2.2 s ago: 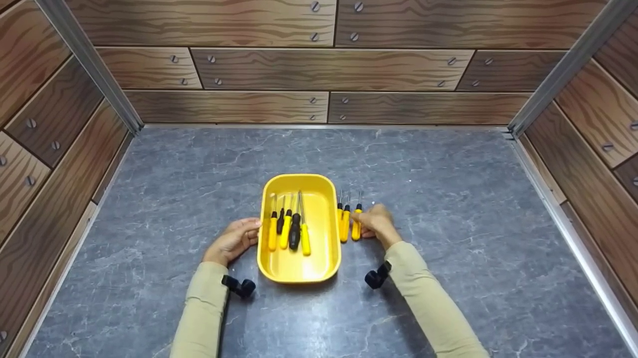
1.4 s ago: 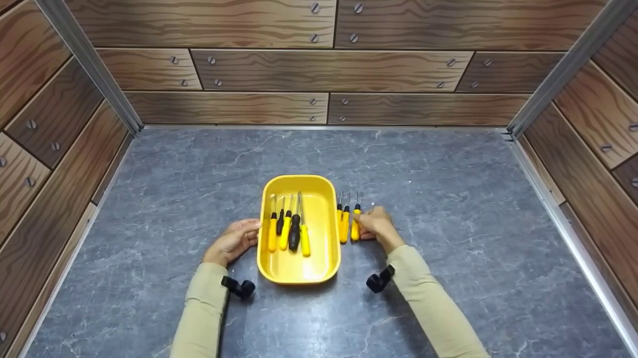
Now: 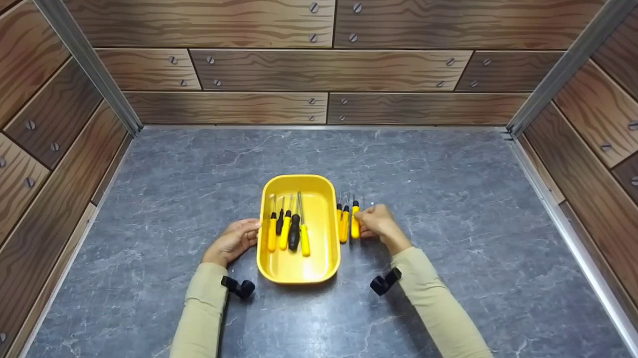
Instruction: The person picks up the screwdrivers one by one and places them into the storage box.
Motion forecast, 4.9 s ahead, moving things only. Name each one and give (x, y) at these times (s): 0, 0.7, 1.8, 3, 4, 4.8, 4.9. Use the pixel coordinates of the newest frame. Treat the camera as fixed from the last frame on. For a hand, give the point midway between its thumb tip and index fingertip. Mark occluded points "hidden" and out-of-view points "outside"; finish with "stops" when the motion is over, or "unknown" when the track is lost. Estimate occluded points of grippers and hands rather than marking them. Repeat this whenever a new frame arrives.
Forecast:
yellow-handled screwdriver with black collar: (355, 217) (352, 212) (343, 209) (328, 211) (320, 211) (311, 216) (310, 217)
right hand: (363, 222) (361, 217) (353, 216) (338, 219) (330, 220) (324, 225) (325, 225)

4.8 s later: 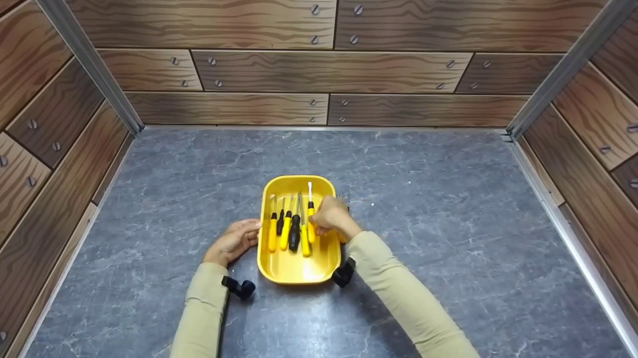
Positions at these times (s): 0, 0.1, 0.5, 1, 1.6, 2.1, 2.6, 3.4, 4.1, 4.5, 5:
right hand: (324, 226) (325, 225) (324, 222) (324, 223) (325, 227) (324, 228) (322, 229) (322, 227) (329, 224) (338, 222) (344, 221)

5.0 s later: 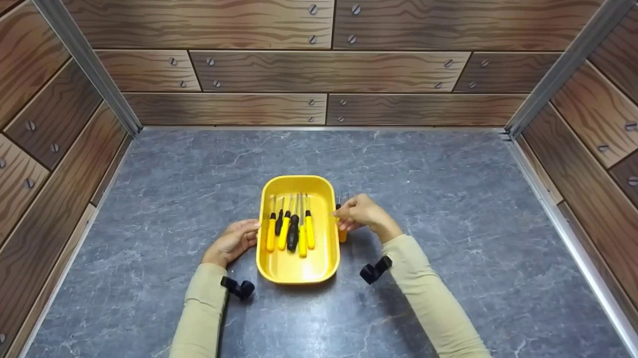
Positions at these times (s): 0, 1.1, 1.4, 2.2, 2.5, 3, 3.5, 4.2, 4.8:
right hand: (343, 221) (354, 226) (357, 227) (353, 227) (352, 226) (353, 228) (354, 228) (355, 227) (359, 223)

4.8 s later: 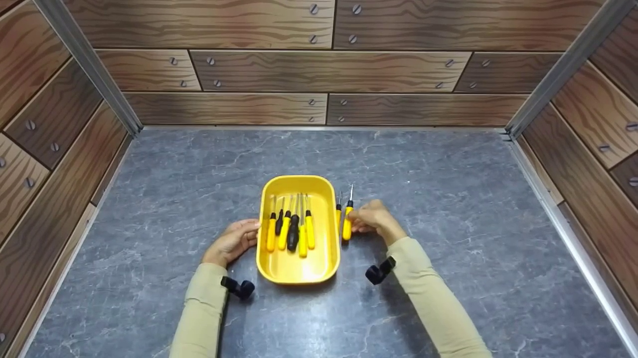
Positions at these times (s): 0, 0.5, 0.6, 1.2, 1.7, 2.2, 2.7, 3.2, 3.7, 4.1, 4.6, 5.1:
yellow-handled screwdriver with black collar: (349, 216) (349, 213) (348, 213) (341, 212) (336, 213) (329, 216) (323, 216) (320, 217) (318, 215) (318, 216) (317, 219) (317, 222)
right hand: (359, 223) (356, 221) (355, 221) (351, 219) (346, 221) (340, 220) (335, 224) (333, 224) (330, 223) (327, 222) (328, 214) (327, 213)

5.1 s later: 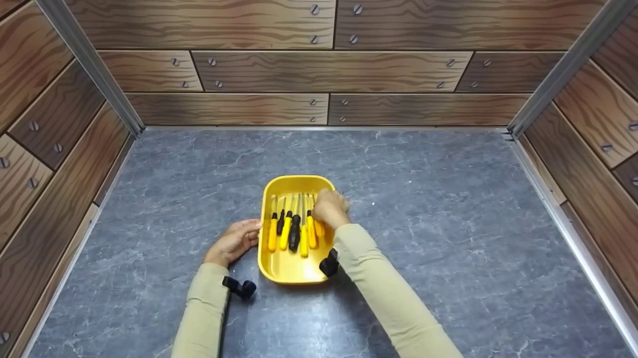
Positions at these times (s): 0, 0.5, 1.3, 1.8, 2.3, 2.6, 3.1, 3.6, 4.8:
right hand: (328, 213) (327, 217) (327, 215) (329, 215) (334, 212) (336, 212) (343, 211) (348, 214) (353, 222)

